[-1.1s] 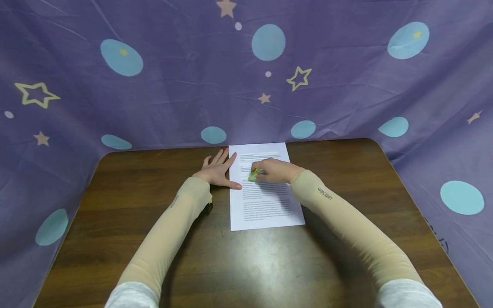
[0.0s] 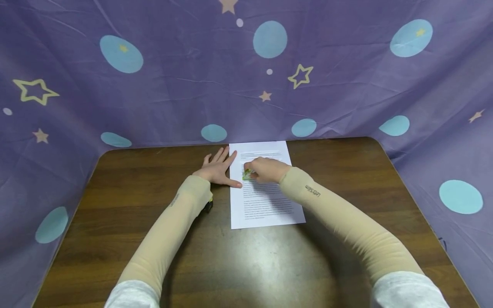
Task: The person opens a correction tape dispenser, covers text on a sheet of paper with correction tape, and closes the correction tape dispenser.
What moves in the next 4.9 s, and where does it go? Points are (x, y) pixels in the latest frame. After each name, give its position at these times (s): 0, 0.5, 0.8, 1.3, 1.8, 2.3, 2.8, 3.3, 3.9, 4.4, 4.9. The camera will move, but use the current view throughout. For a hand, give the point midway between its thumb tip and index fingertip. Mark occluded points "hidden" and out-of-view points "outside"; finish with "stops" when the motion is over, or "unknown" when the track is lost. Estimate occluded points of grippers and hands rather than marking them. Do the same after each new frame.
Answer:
green correction tape dispenser: (247, 175) (255, 174) (259, 173) (262, 174) (264, 168) (269, 167) (274, 168) (269, 174) (260, 174) stops
right hand: (245, 176) (252, 176) (256, 175) (260, 175) (259, 170) (264, 169) (268, 170) (263, 176) (255, 178) (256, 178) (260, 177)

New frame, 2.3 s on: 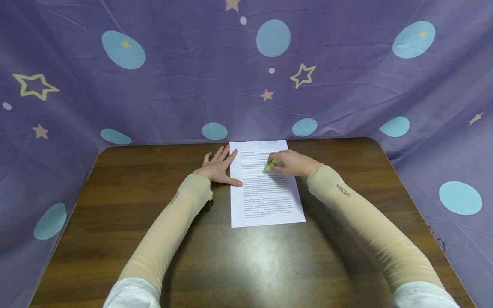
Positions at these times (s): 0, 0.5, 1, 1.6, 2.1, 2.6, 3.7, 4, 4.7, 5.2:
green correction tape dispenser: (270, 166) (274, 167) (269, 173) (261, 173) (260, 174) (264, 174) (275, 174) (280, 173) (289, 172) (291, 173)
right hand: (264, 168) (269, 169) (263, 175) (255, 177) (256, 177) (260, 176) (271, 176) (275, 175) (284, 175) (287, 174)

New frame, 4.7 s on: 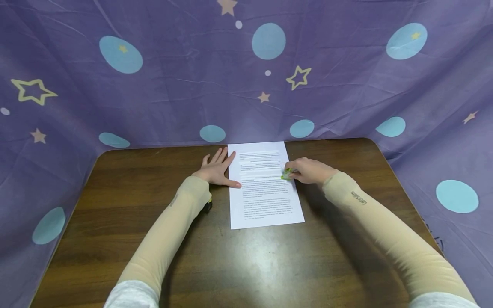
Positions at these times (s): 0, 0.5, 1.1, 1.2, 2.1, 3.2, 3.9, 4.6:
green correction tape dispenser: (287, 173) (289, 174) (287, 174) (285, 173) (269, 176) (274, 176) (286, 175) (293, 176)
right hand: (282, 176) (285, 175) (282, 177) (280, 176) (263, 180) (269, 180) (281, 179) (287, 178)

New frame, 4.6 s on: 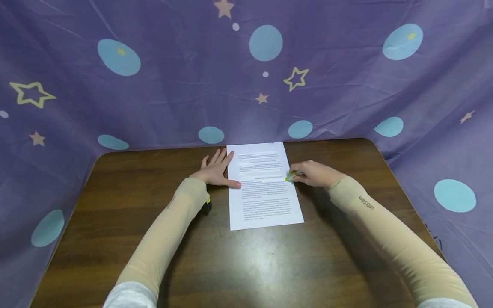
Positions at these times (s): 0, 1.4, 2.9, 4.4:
green correction tape dispenser: (291, 176) (256, 182) (261, 183) (286, 180)
right hand: (286, 178) (250, 185) (258, 186) (282, 183)

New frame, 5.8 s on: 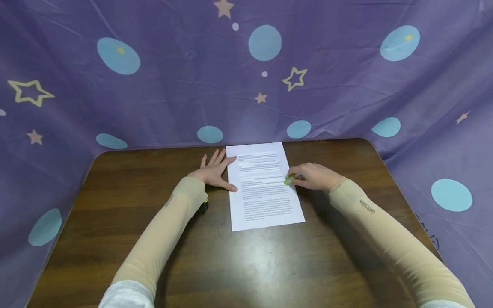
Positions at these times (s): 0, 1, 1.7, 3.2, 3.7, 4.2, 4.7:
green correction tape dispenser: (290, 180) (272, 182) (275, 182) (292, 181) (283, 181) (271, 183) (259, 186)
right hand: (284, 182) (268, 185) (272, 184) (287, 182) (279, 184) (266, 185) (255, 190)

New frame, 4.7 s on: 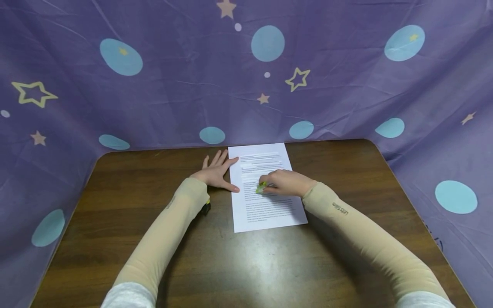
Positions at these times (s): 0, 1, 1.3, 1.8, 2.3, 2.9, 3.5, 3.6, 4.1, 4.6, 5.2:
green correction tape dispenser: (261, 187) (259, 189) (264, 189) (270, 188) (279, 187) (289, 186) (295, 185) (295, 186) (295, 185) (285, 182) (292, 185)
right hand: (257, 191) (257, 192) (260, 192) (267, 191) (276, 189) (285, 188) (290, 187) (290, 186) (290, 187) (281, 184) (287, 187)

